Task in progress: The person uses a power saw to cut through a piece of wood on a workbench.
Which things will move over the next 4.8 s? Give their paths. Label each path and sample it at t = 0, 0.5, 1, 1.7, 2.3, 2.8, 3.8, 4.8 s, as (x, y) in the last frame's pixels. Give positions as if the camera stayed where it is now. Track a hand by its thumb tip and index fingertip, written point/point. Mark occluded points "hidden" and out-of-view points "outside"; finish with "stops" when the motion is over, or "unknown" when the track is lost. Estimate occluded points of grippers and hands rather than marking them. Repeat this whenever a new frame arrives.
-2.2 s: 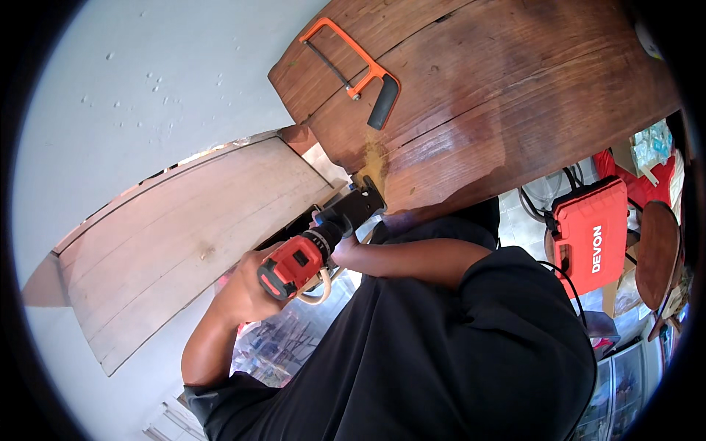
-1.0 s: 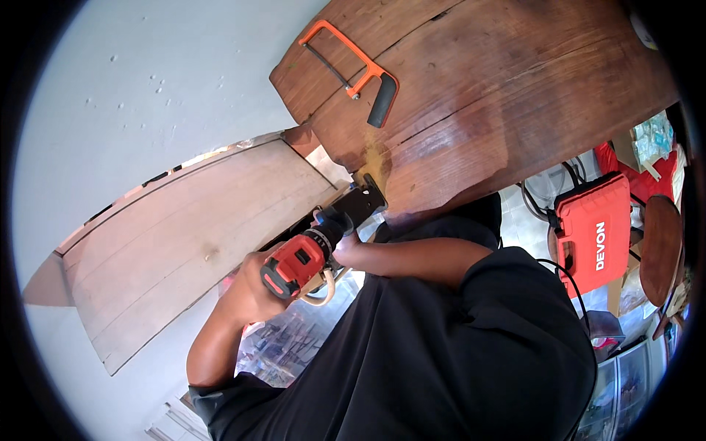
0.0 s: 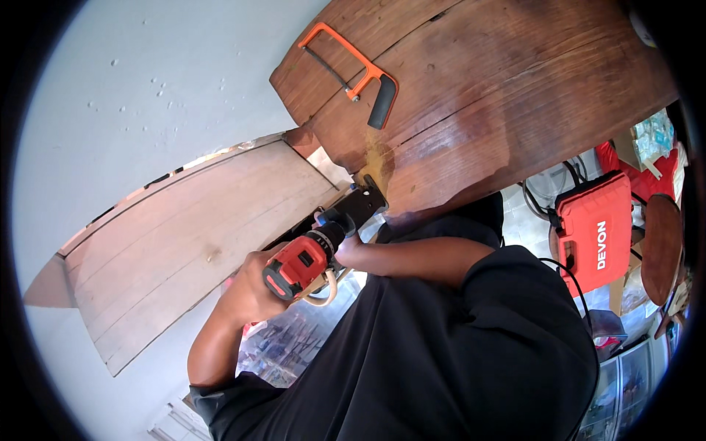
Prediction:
left hand: (299, 289)/(305, 257) (297, 285)/(293, 271) (295, 287)/(294, 271) (299, 289)/(303, 256) (300, 290)/(305, 256) (300, 294)/(306, 255) (293, 285)/(293, 265) (294, 283)/(292, 267)

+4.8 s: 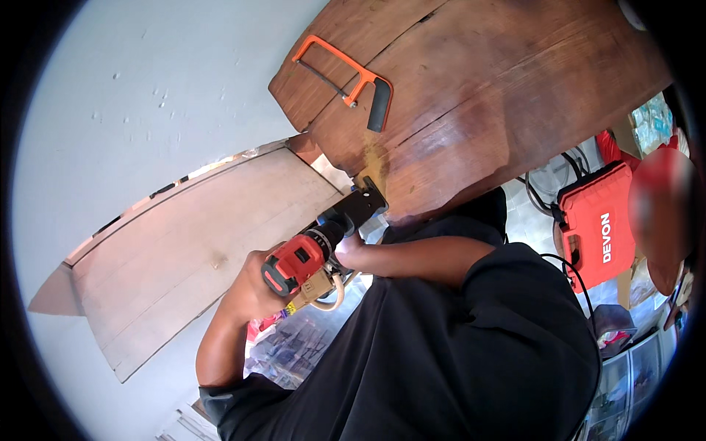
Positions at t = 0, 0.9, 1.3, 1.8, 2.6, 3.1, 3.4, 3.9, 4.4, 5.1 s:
red and black cordless drill with saw attachment: (318, 239) (318, 236) (286, 257) (299, 249) (352, 242) (372, 258) (373, 264) (357, 268) stops
left hand: (297, 285)/(295, 270) (298, 287)/(302, 262) (297, 277)/(300, 254) (260, 225)/(260, 192) (366, 222)/(362, 211) (371, 239)/(369, 238) (370, 238)/(368, 231) (370, 247)/(368, 241) (367, 242)/(367, 242) (371, 241)/(370, 239)
right hand: (332, 209)/(326, 214) (318, 216)/(319, 219) (287, 308)/(243, 303) (315, 256)/(287, 239) (312, 266)/(294, 261) (324, 294)/(300, 265) (322, 309)/(306, 274) (286, 289)/(311, 294) (299, 270)/(317, 266) (291, 270)/(308, 264)

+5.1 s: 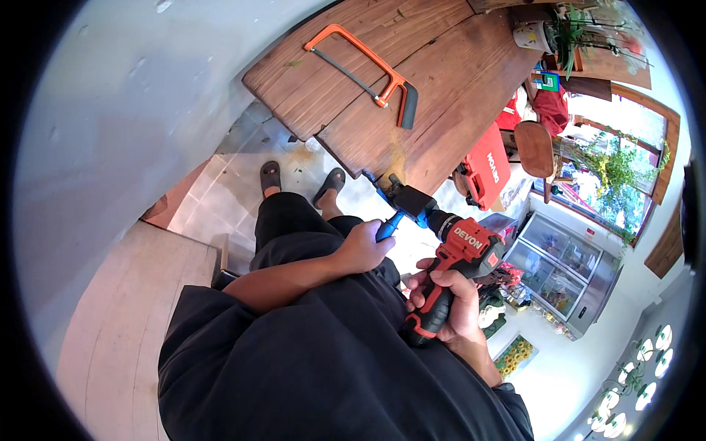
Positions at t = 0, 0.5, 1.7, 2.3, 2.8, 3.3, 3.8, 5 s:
red and black cordless drill with saw attachment: (453, 241) (445, 234) (459, 230) stops
right hand: (439, 275)/(429, 265) (435, 260)/(414, 256) (446, 258)/(435, 256) stops

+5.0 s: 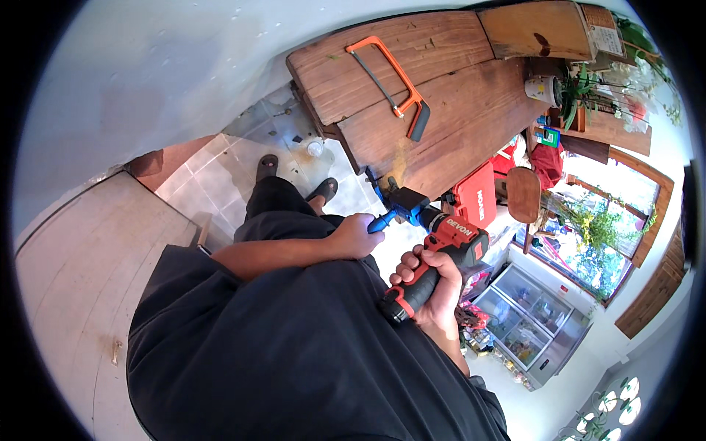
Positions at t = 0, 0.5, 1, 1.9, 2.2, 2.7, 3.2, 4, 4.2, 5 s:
red and black cordless drill with saw attachment: (442, 237) (443, 237) (443, 238) (443, 239) (442, 239) (438, 234) (427, 238) (364, 183) (361, 184) (358, 210)
right hand: (427, 254)/(421, 253) (428, 254)/(421, 252) (428, 253)/(420, 252) (428, 257)/(420, 253) (428, 257)/(415, 248) (431, 249)/(413, 241) (427, 256)/(409, 242) (310, 189)/(307, 202) (308, 188)/(306, 201) (324, 197)/(322, 205)

